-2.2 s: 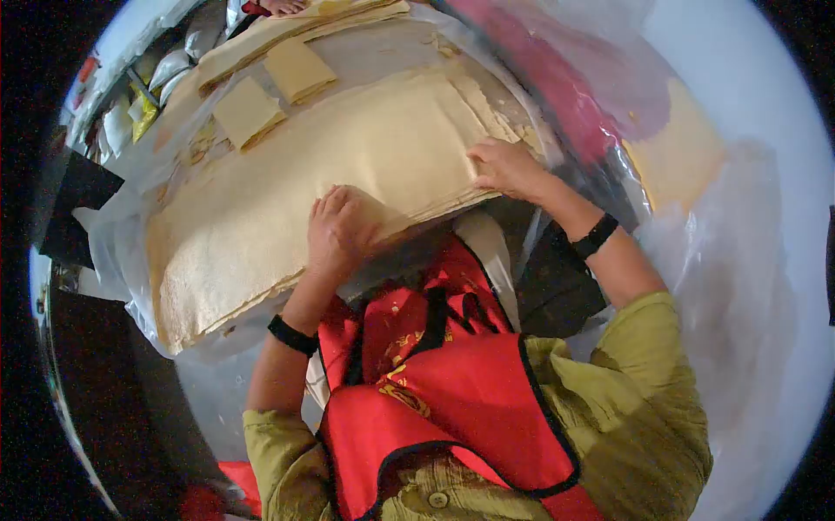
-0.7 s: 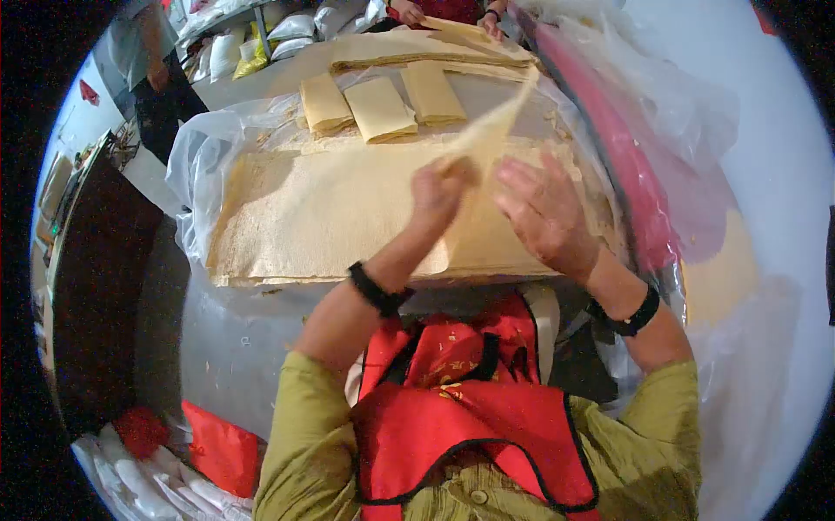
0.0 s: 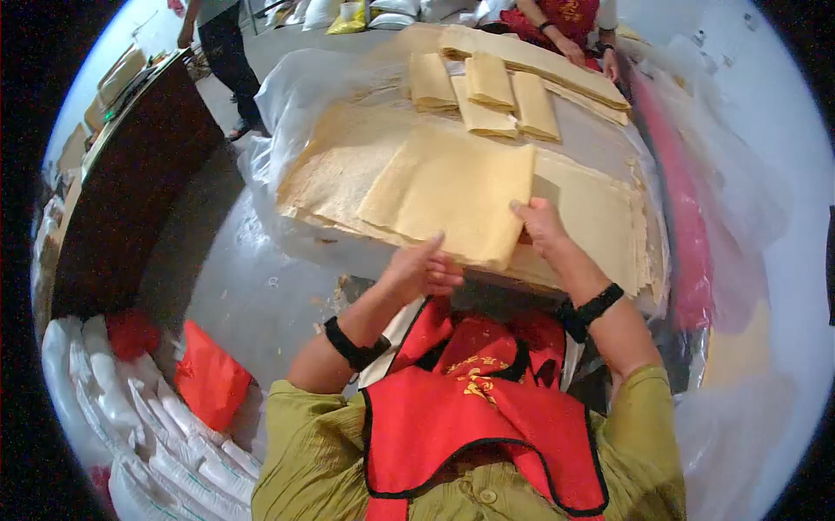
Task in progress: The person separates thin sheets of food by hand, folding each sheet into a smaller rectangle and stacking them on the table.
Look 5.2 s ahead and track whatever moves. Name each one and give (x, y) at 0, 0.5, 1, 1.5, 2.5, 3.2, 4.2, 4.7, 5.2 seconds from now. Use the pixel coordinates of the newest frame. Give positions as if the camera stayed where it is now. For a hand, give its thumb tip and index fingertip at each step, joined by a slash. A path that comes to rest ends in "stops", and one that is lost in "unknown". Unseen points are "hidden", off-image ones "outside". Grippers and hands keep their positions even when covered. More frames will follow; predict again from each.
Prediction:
thin yellow tofu skin sheet: (454, 193) (501, 202) (529, 204) (522, 207) (531, 209) (542, 214) (524, 218) (553, 218) (561, 220)
left hand: (439, 234)/(448, 256) (400, 191)/(405, 192) (495, 245)/(516, 224) (509, 239)/(501, 205) (493, 185)/(484, 188) (554, 214)/(535, 226) (490, 192)/(469, 174) (531, 178)/(530, 176) (587, 218)/(577, 193)
right hand: (511, 201)/(508, 202) (561, 214)/(557, 216) (562, 217)/(557, 221) (568, 223)/(566, 224) (578, 219)/(584, 220) (545, 180)/(542, 189) (554, 208)/(557, 206) (535, 228)/(546, 201) (555, 218)/(551, 205)

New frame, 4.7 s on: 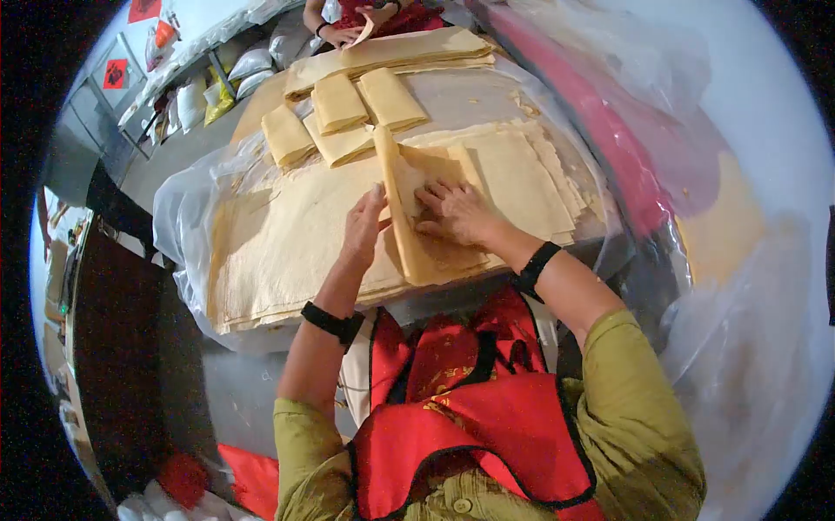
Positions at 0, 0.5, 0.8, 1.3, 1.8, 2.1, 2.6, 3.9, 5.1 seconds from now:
thin yellow tofu skin sheet: (431, 211) (437, 212) (442, 215) (453, 213) (456, 209) (455, 209) (432, 215) (447, 97) (447, 97)
thin yellow tofu skin sheet: hidden hidden hidden hidden hidden hidden hidden (424, 207) (396, 214)
left hand: (380, 190)/(387, 184) (469, 188)/(449, 167) (475, 184)/(458, 167) (472, 191)/(462, 174) (439, 182)/(434, 178) (429, 183)/(431, 185) (391, 169)/(404, 171) (449, 265)/(443, 235) (518, 194)/(520, 201)
right hand: (423, 227)/(424, 193) (444, 202)/(436, 191) (452, 201)/(445, 189) (490, 178)/(482, 160) (469, 187)/(469, 163) (467, 203)/(464, 193) (456, 221)/(449, 219) (568, 203)/(570, 204) (539, 176)/(545, 179)

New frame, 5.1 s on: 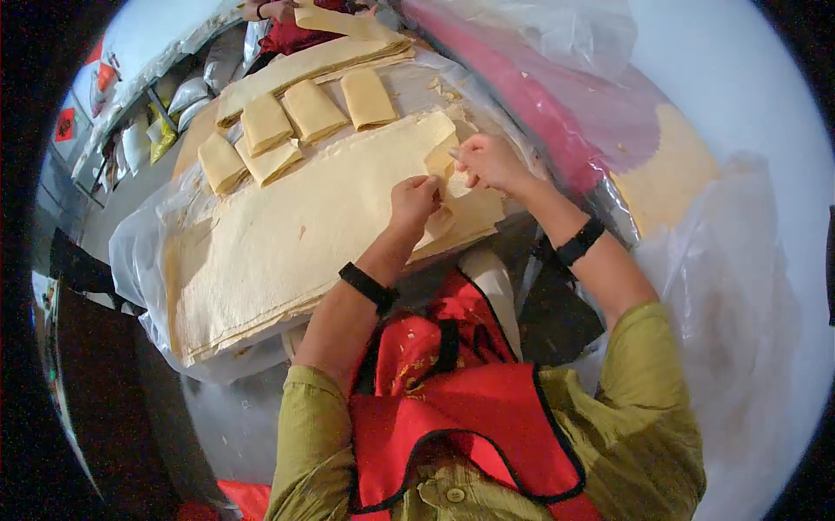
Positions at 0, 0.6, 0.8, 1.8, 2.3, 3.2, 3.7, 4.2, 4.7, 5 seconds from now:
thin yellow tofu skin sheet: (326, 221) (338, 212) (340, 212) (309, 234) (309, 234) (297, 236) (278, 212) (377, 191) (372, 188) (377, 183)
left hand: (436, 179)/(441, 186) (412, 166)/(418, 172) (364, 163)/(368, 170) (338, 223)/(345, 219) (199, 354)/(199, 349) (182, 305)/(184, 302) (189, 292)/(198, 291) (286, 246)/(276, 249) (301, 235)/(299, 239) (291, 228)/(299, 235)
right hand: (452, 157)/(461, 159) (471, 178)/(475, 180) (467, 172)/(475, 163) (468, 168)/(486, 140) (332, 225)/(325, 194) (205, 316)/(200, 288) (195, 228)/(207, 229) (400, 204)/(394, 212) (321, 268)/(321, 229) (336, 235)/(336, 223)

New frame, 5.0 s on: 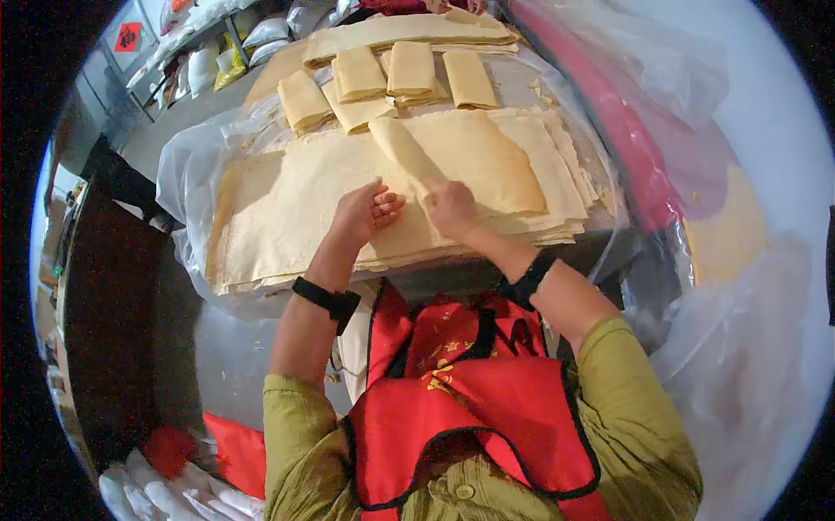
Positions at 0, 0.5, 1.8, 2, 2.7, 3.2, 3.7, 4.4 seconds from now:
thin yellow tofu skin sheet: (459, 163) (540, 132) (443, 151) (437, 154) (416, 162) (391, 187) (396, 184) (352, 189)
left hand: (378, 181)/(384, 190) (378, 180)/(384, 187) (313, 191)/(320, 197) (347, 184)/(349, 201) (302, 201)/(309, 202) (402, 255)/(382, 216) (421, 266)/(402, 226) (343, 224)/(358, 230)
right hand: (426, 200)/(427, 188) (661, 18)/(653, 10) (440, 232)/(435, 221) (436, 235)/(431, 222) (499, 153)/(504, 147) (488, 133)/(494, 133) (486, 159)/(486, 159) (359, 211)/(372, 167)

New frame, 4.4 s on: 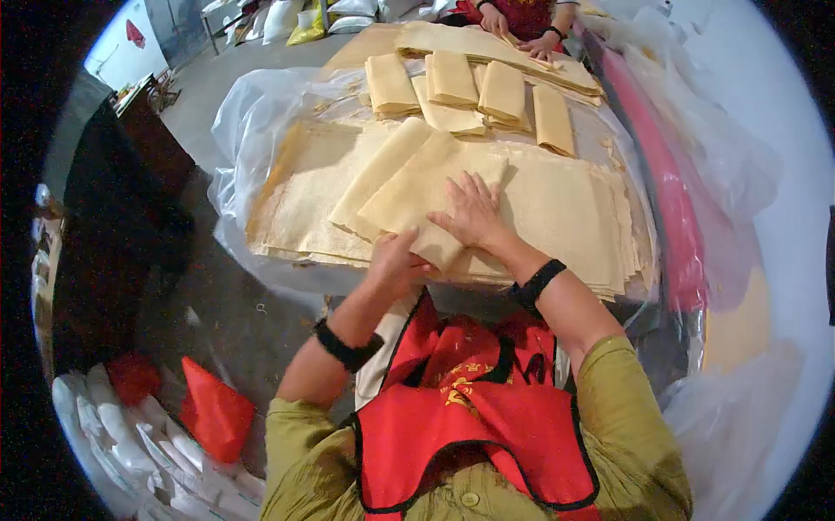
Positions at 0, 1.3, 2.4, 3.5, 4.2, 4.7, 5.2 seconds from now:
thin yellow tofu skin sheet: (424, 191) (444, 214) (490, 186) (524, 101) stops
thin yellow tofu skin sheet: hidden hidden hidden (506, 215) (501, 198) (502, 206) (494, 206)
left hand: (415, 226)/(426, 235) (484, 245)/(477, 216) (467, 145)/(474, 154) (538, 277)/(538, 243) (469, 207)/(476, 212) (500, 194)/(503, 207) (390, 206)/(398, 208)
right hand: (431, 217)/(454, 178) (497, 204)/(509, 176) (540, 230)/(537, 235) (609, 239)/(608, 240) (533, 244)/(549, 210) (561, 246)/(561, 219) (582, 265)/(581, 257)

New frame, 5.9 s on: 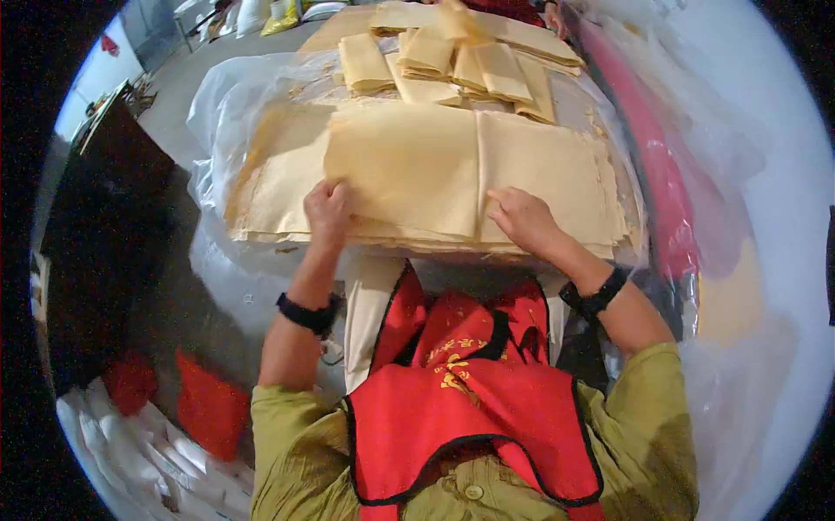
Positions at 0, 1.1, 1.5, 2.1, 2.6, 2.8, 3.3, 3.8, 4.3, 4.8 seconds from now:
thin yellow tofu skin sheet: (431, 172) (469, 176) (433, 160) (444, 159) (396, 162) (383, 133) (314, 165) stops
thin yellow tofu skin sheet: hidden hidden hidden hidden (302, 176) (314, 168) (290, 185) (282, 164) (276, 163) (296, 183)
left hand: (344, 179)/(347, 180) (444, 191)/(444, 201) (331, 131)/(340, 134) (385, 141)/(393, 150) (445, 207)/(441, 201) (386, 222)/(382, 219) (255, 203)/(260, 196) (290, 181)/(281, 167) (280, 179)/(275, 170) (291, 200)/(291, 195)
right hand: (496, 215)/(496, 198) (472, 185)/(476, 178) (477, 195)/(482, 183) (491, 208)/(486, 191) (454, 165)/(448, 152) (465, 124)/(465, 118) (456, 186)/(447, 168) (282, 167)/(289, 166) (290, 148)/(284, 157) (305, 119)/(305, 126)

